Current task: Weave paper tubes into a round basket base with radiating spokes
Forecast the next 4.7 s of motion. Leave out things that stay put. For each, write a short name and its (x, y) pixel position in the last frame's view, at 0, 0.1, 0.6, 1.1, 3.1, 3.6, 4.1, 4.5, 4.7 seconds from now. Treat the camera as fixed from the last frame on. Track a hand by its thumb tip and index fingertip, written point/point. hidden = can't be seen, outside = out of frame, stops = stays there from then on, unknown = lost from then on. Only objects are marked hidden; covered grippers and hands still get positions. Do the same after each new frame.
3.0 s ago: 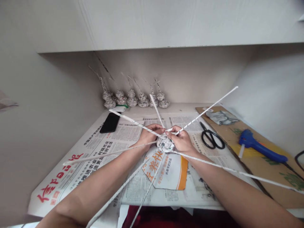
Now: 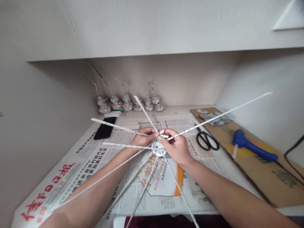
woven paper base with long spokes: (159, 148) (158, 148) (160, 145) (159, 148) (177, 105) (176, 106) stops
left hand: (159, 134)/(157, 136) (160, 135)/(157, 137) (159, 133)/(159, 134) (159, 137)/(157, 137) (158, 138)/(160, 137) (159, 138)/(160, 138) (159, 138)/(160, 138) (160, 140)/(161, 138) (160, 143)/(161, 138)
right hand: (159, 137)/(159, 132) (159, 137)/(158, 133) (161, 134)/(162, 136) (160, 136)/(161, 136) (182, 101)/(183, 102) unknown

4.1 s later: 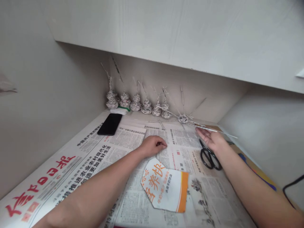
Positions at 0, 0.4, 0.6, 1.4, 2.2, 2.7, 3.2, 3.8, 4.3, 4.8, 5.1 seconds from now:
woven paper base with long spokes: (183, 119) (183, 119) (183, 119) (182, 118) (189, 117) (191, 118) stops
black smartphone: (110, 124) (110, 124) (110, 124) (110, 124) (110, 124) (110, 124) (110, 124) (110, 124) (111, 122) (106, 123) (103, 123)
left hand: (166, 147)/(167, 147) (167, 149)/(167, 147) (167, 153)/(168, 148) (167, 153)/(169, 149) (166, 150)/(169, 149) (166, 151)/(168, 149) (126, 151)/(129, 146) (107, 139)/(91, 129) (112, 132)/(97, 119) unknown

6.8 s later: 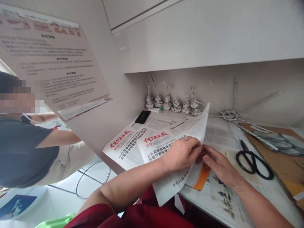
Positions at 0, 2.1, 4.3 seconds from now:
newspaper sheet with red masthead: (171, 146) (197, 136) (178, 142)
left hand: (199, 148)/(201, 150) (163, 136)/(170, 148) (140, 131)/(147, 134)
right hand: (201, 155)/(195, 147) (224, 142)/(225, 140) unknown

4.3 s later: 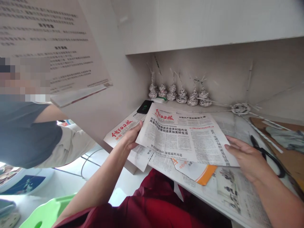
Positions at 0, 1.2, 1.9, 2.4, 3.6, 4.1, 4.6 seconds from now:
newspaper sheet with red masthead: (183, 135) (178, 121) (175, 141) (178, 134) (190, 144) (194, 142) (186, 141)
left hand: (143, 122)/(150, 125) (156, 130)/(153, 124) (208, 160)/(212, 159) unknown

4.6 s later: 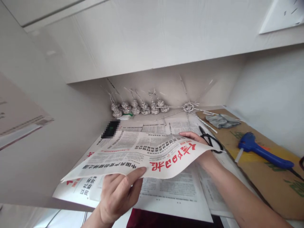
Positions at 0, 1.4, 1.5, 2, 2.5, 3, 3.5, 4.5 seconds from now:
newspaper sheet with red masthead: (147, 155) (149, 147) (149, 147) (148, 148) (149, 147) (149, 147) (151, 144) (154, 140)
left hand: (135, 174)/(143, 170) (140, 159)/(145, 155) (141, 160)/(146, 154) (144, 170)/(149, 165) (148, 169)/(152, 164) (147, 168)/(151, 164) (150, 163)/(152, 159) (145, 140)/(145, 139)
right hand: (183, 141)/(181, 135) (183, 140)/(180, 132) (184, 139)/(179, 133) (181, 144)/(177, 133) (183, 142)/(177, 133) (182, 143)/(177, 133) (182, 140)/(178, 133) (190, 134)/(191, 123)

